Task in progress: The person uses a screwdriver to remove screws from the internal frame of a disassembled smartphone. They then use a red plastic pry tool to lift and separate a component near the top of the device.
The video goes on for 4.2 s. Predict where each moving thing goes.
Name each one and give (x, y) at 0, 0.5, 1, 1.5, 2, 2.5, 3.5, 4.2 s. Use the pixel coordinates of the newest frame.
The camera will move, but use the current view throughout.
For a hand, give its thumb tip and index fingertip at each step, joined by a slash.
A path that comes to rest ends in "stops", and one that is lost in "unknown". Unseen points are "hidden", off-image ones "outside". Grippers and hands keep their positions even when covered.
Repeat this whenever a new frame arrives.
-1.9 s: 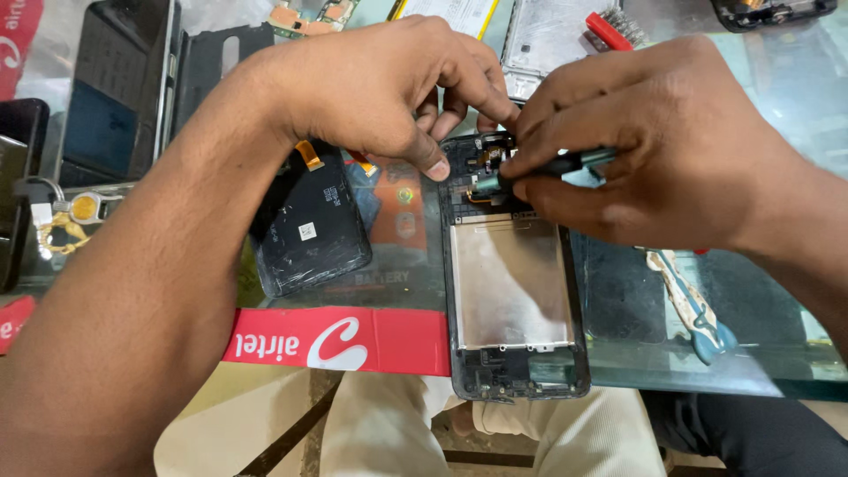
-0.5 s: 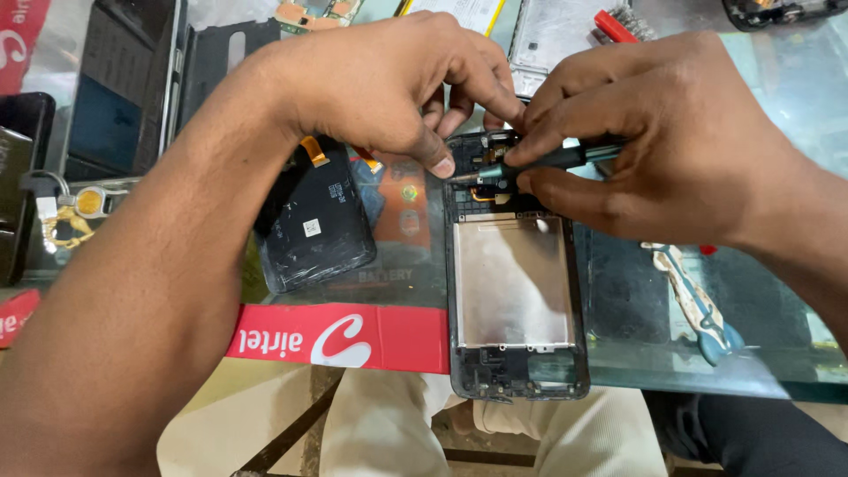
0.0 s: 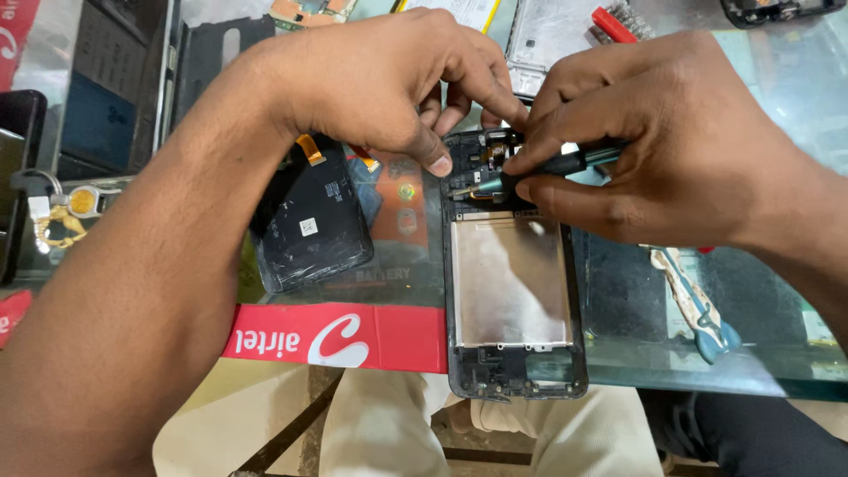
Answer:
black and teal precision screwdriver: (563, 164) (564, 160) (564, 158) (563, 180) (558, 194) (562, 179) (569, 178) (559, 175)
right hand: (540, 190)/(525, 160) (542, 190)/(525, 159) (540, 189)/(526, 161) (536, 212)/(519, 184) (536, 220)/(522, 195) (539, 222)/(522, 193) (541, 205)/(529, 174) (536, 213)/(523, 179)

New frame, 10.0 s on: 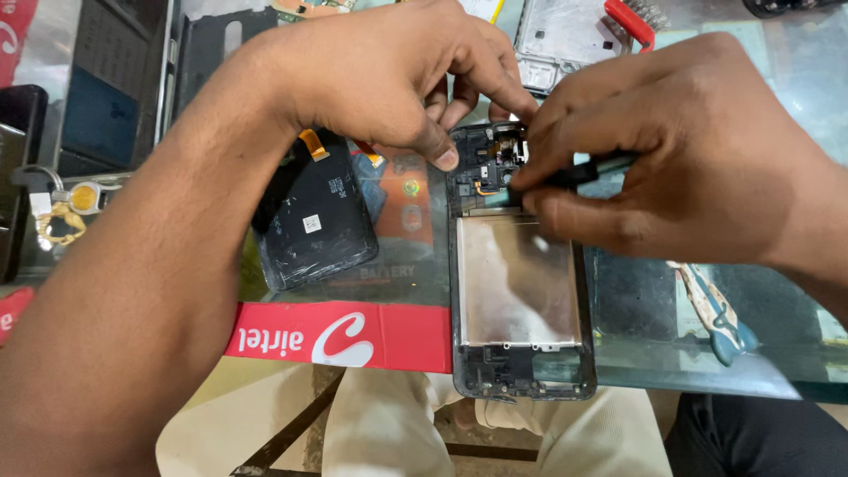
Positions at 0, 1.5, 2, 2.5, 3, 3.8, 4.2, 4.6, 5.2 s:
black and teal precision screwdriver: (576, 175) (581, 137) (576, 160) (576, 163) (572, 160) (573, 144) (572, 157) stops
left hand: (439, 165)/(525, 115) (440, 163)/(525, 120) (441, 156)/(528, 122) (431, 151)/(523, 121) (438, 149)/(520, 121) (434, 151)/(527, 119) (430, 142)/(523, 119) (433, 143)/(528, 120) (435, 148)/(524, 121)
right hand: (548, 206)/(536, 170) (552, 164)/(544, 135) (543, 178)/(528, 144) (549, 187)/(535, 154) (548, 188)/(534, 156) (553, 175)/(542, 143) (546, 176)/(534, 147) (551, 183)/(544, 154) (544, 188)/(531, 155)

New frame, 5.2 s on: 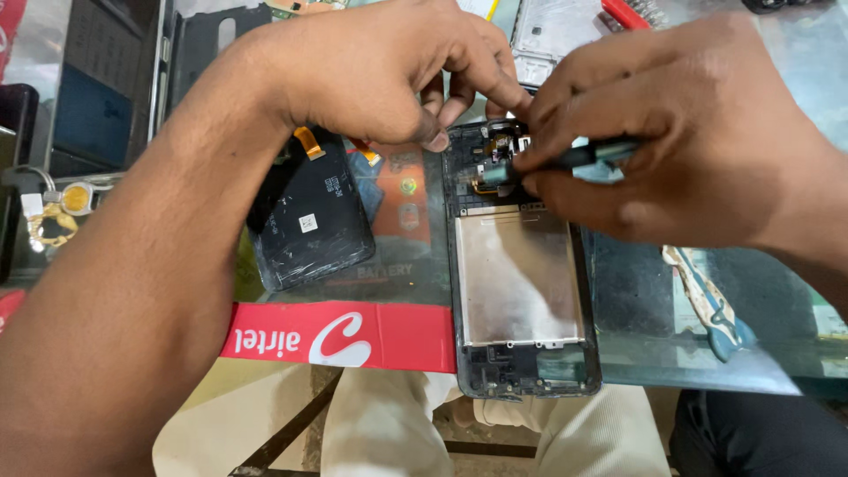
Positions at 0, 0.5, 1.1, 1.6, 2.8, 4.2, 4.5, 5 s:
black phone frame with silver plate: (519, 258) (519, 259) (520, 258) (521, 260) (522, 256) (552, 262) stops
black and teal precision screwdriver: (572, 158) (578, 168) (573, 138) (573, 146) (580, 135) (584, 153) (577, 142) (574, 140)
left hand: (432, 145)/(522, 117) (430, 145)/(519, 116) (429, 144)/(518, 115) (429, 143)/(520, 115) (431, 135)/(524, 114) (437, 130)/(516, 113) (439, 142)/(516, 113) (462, 136)/(524, 118)
right hand: (543, 184)/(529, 151) (546, 192)/(537, 162) (557, 178)/(548, 143) (550, 181)/(536, 144) (555, 158)/(551, 128) (572, 178)/(545, 144) (565, 180)/(539, 146) (555, 166)/(533, 138)

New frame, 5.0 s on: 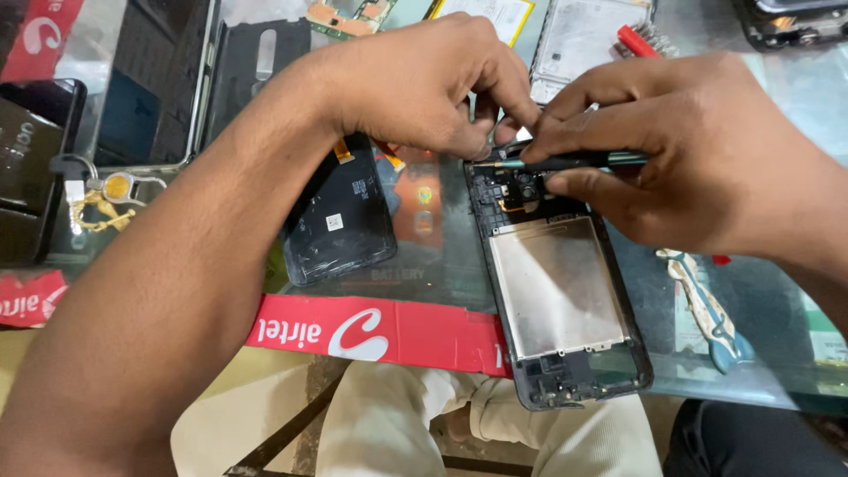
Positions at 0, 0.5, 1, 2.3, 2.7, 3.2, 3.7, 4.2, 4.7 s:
black phone frame with silver plate: (556, 274) (551, 274) (540, 279) (540, 277) (528, 279) (541, 278) (550, 276) stops
black and teal precision screwdriver: (588, 160) (585, 167) (594, 178) (593, 166) (583, 174) (589, 164) (706, 66) (765, 40) (799, 125)
left hand: (484, 151)/(542, 138) (476, 145)/(540, 137) (471, 143)/(529, 135) (468, 147)/(533, 136) (465, 144)/(527, 135) (465, 145)/(533, 132) (512, 150)/(553, 143) (541, 157)/(581, 125) (537, 152)/(569, 131)
right hand: (569, 183)/(550, 157) (552, 193)/(536, 162) (563, 204)/(546, 182) (565, 190)/(553, 160) (567, 199)/(551, 167) (573, 191)/(560, 163) (678, 74)/(657, 66) outside (662, 139)/(699, 129)

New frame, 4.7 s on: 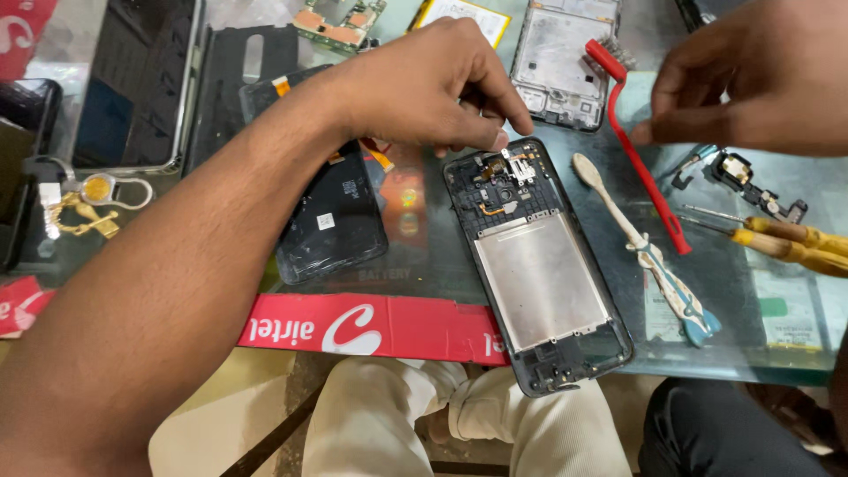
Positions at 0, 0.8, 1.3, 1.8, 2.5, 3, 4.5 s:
black phone frame with silver plate: (537, 265) (539, 268) (539, 268) (528, 265) (524, 271) (531, 271) (511, 283)
red plastic brush tool: (629, 150) (656, 113) (608, 180) (557, 251) (523, 298) (525, 338) (501, 366)
left hand: (521, 151)/(549, 132) (468, 162)/(549, 148) (463, 170)/(528, 148) (468, 169)/(535, 148) (460, 170)/(532, 151) (456, 158)/(515, 150) (445, 175)/(517, 155)
right hand: (629, 141)/(660, 131) (646, 117)/(656, 89) (691, 77)/(668, 55) (616, 324)/(580, 269) (584, 395)/(541, 310) (572, 399)/(518, 317) (504, 384)/(482, 311)

